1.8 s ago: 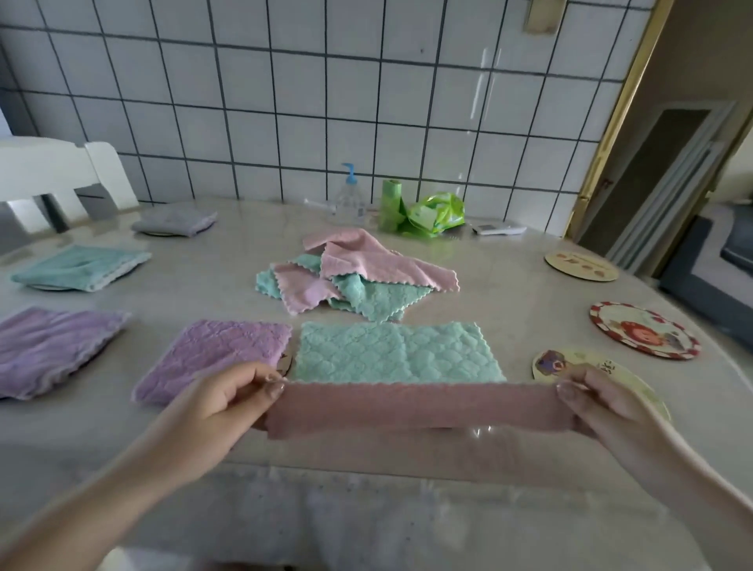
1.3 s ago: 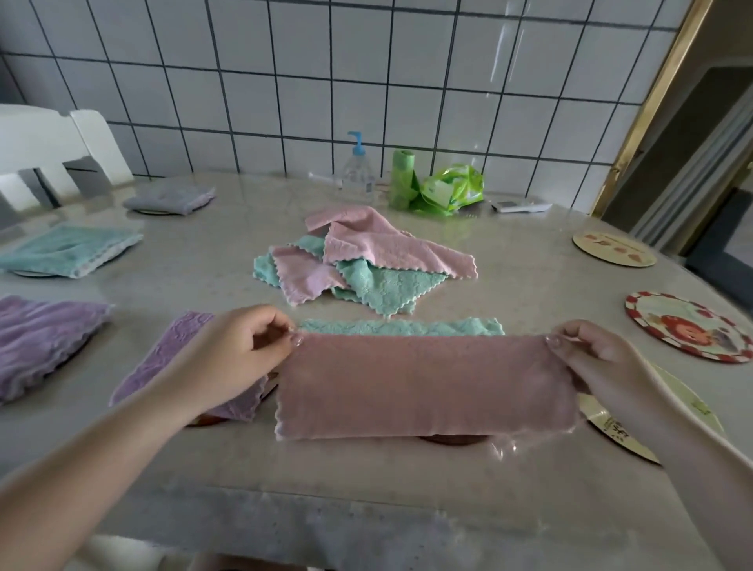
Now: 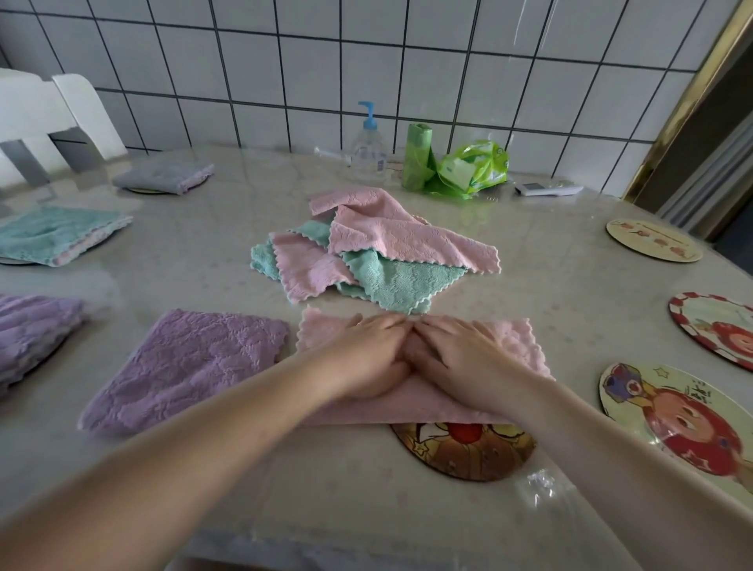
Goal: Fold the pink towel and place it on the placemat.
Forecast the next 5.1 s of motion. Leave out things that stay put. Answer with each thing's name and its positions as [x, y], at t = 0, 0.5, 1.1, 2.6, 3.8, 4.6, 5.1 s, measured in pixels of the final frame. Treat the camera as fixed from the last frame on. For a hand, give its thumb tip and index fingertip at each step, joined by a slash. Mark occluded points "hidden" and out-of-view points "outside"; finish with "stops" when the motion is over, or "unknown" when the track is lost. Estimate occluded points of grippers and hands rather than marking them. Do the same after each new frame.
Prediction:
pink towel with green backing: [421, 370] [421, 373] [417, 376] [431, 335] [427, 414] [427, 442] [429, 432]
left hand: [413, 354]/[421, 316] [404, 362]/[388, 312] [421, 394]/[407, 335] [382, 380]/[396, 382] [350, 416]/[373, 385] [350, 505]/[380, 486] [356, 476]/[371, 471]
right hand: [401, 348]/[402, 317] [477, 371]/[479, 322] [477, 385]/[471, 334] [442, 279]/[449, 272] [503, 425]/[448, 394] [534, 562]/[477, 526] [495, 498]/[483, 475]

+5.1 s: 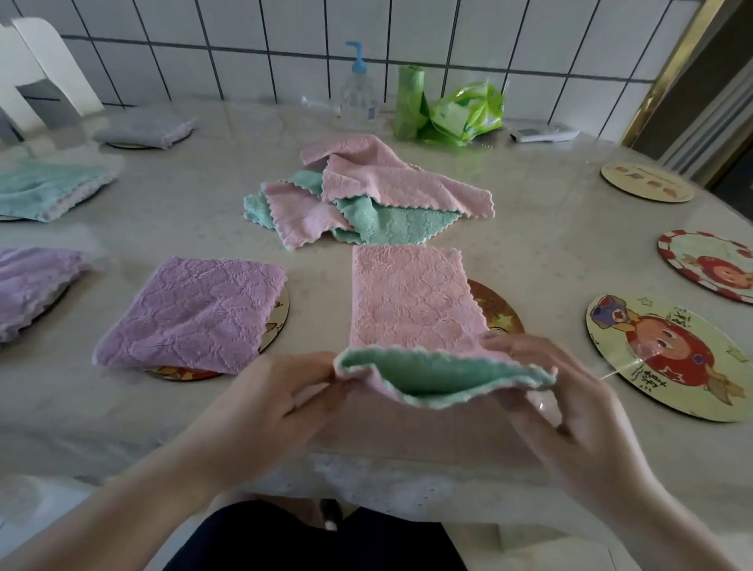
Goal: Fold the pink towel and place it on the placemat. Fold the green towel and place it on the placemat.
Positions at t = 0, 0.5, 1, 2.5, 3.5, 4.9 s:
pink towel with green backing: [426, 347] [416, 279] [415, 249] [452, 290] [468, 309] [460, 316]
left hand: [359, 386]/[373, 385] [382, 294]/[364, 224] [403, 244]/[382, 203] [400, 280]/[398, 288] [407, 305]/[409, 285] [408, 218]/[388, 198]
right hand: [486, 398]/[475, 381] [442, 255]/[465, 277] [462, 224]/[469, 221] [490, 275]/[492, 285] [516, 313]/[499, 286] [462, 227]/[453, 211]

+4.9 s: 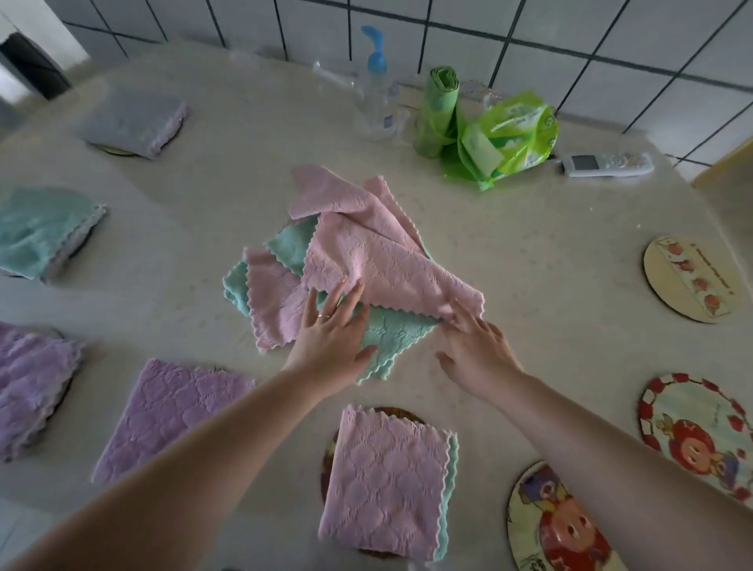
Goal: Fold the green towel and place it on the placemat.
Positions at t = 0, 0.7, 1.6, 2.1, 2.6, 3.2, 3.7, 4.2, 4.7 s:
green towel with pink backing: [382, 285] [385, 293] [680, 404] outside [617, 433] [566, 402] [562, 398] stops
left hand: [378, 343]/[368, 298] [340, 278]/[339, 237] [585, 349]/[593, 323] [598, 449]/[662, 458] [517, 451]/[530, 451] [474, 381]/[458, 357] [471, 371]/[448, 338] [564, 428]/[533, 380] [564, 415]/[545, 371]
right hand: [435, 351]/[437, 314] [479, 312]/[469, 288] outside outside [732, 436]/[736, 428] [636, 348]/[634, 344] [628, 343]/[628, 331] [568, 413]/[557, 371] [561, 414]/[547, 372]

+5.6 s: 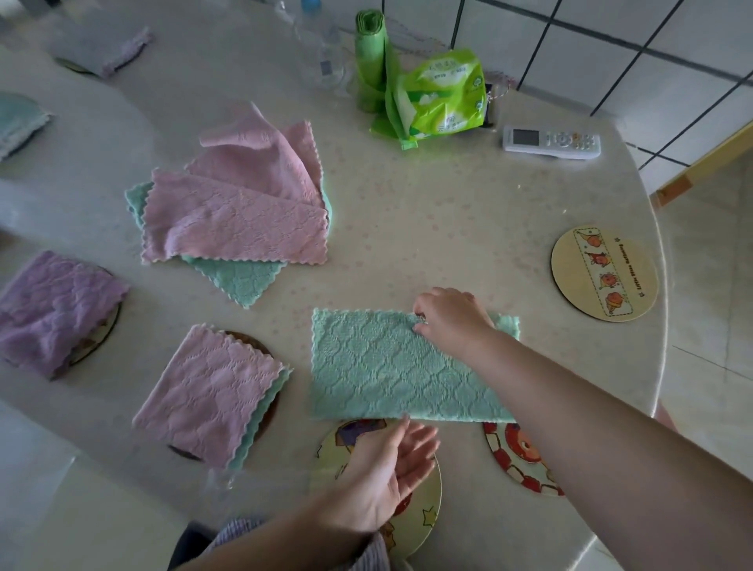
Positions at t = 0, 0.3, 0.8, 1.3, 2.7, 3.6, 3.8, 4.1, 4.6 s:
green towel with pink backing: [414, 365] [417, 358] [432, 358] [421, 383] [425, 371] [421, 366] stops
left hand: [412, 422]/[424, 429] [393, 402]/[404, 402] [388, 339]/[372, 315] [391, 387]/[391, 346] [398, 375]/[395, 371] [397, 333]/[367, 298] [410, 354]/[401, 313] [428, 379]/[429, 337] [367, 353]/[369, 320]
right hand: [414, 317]/[414, 305] [420, 315]/[423, 300] [459, 336]/[451, 282] [460, 400]/[458, 353] [470, 396]/[471, 413] [480, 347]/[478, 349] [482, 356]/[488, 333] [433, 373]/[447, 333] [472, 391]/[489, 349]

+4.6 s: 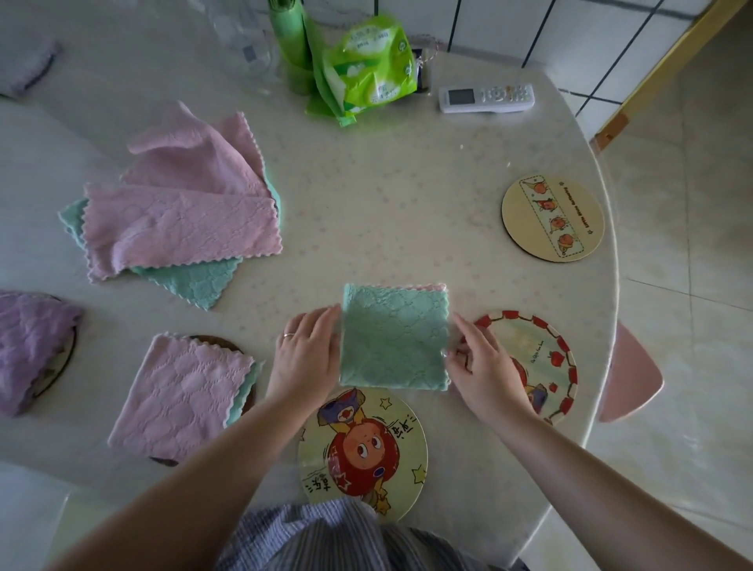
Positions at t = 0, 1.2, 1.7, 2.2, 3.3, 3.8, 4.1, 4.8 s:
green towel with pink backing: [395, 337] [365, 433] [369, 431] [358, 455] [364, 429] stops
green towel with pink backing: [181, 233] [181, 233] [181, 233] [181, 233] [176, 227] [170, 225] [221, 233] [320, 291]
left hand: [335, 331]/[333, 300] [313, 436]/[315, 408] [350, 504]/[357, 435] [303, 446]/[316, 416] [124, 291]/[116, 270] [59, 234]/[72, 226] [2, 203]/[5, 195] [127, 193]/[134, 197]
right hand: [441, 349]/[452, 307] [420, 462]/[411, 455] [374, 556]/[394, 480] [346, 459]/[343, 428] [251, 272]/[258, 236] [243, 214]/[244, 172] [325, 184]/[327, 125] [466, 210]/[465, 157]

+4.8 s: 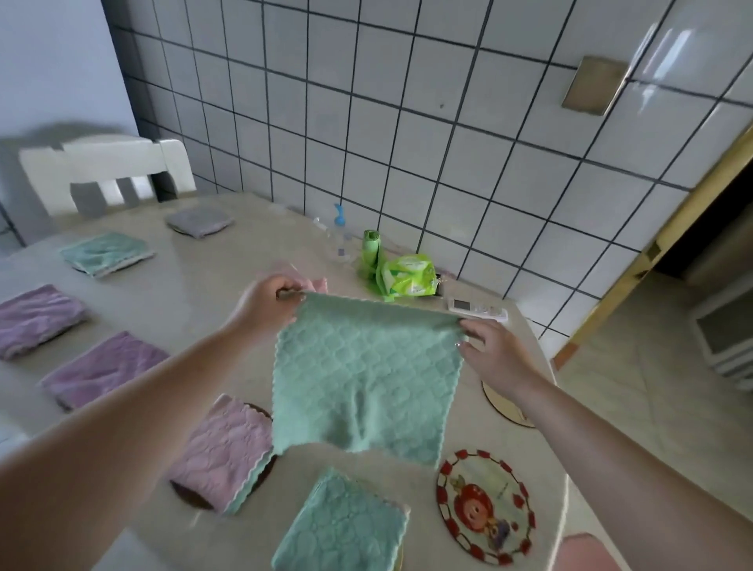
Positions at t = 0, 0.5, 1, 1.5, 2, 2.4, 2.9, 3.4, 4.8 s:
green towel with pink backing: [365, 374] [380, 303] [365, 407] [368, 391] [368, 385] [368, 385] [369, 379] [369, 386] [400, 386]
left hand: [301, 294]/[303, 296] [312, 293]/[314, 289] [307, 417]/[311, 418] [312, 375]/[303, 384] [313, 360]/[298, 373] [314, 359]/[297, 373] [354, 399]/[360, 388] [352, 406]/[345, 377] [362, 396]/[372, 397]
right hand: [456, 342]/[458, 321] [475, 328]/[474, 317] [445, 451]/[445, 453] [437, 398]/[437, 399] [432, 378]/[434, 384] [430, 372]/[435, 381] [375, 403]/[380, 380] [389, 410]/[405, 388] [426, 386]/[430, 387]

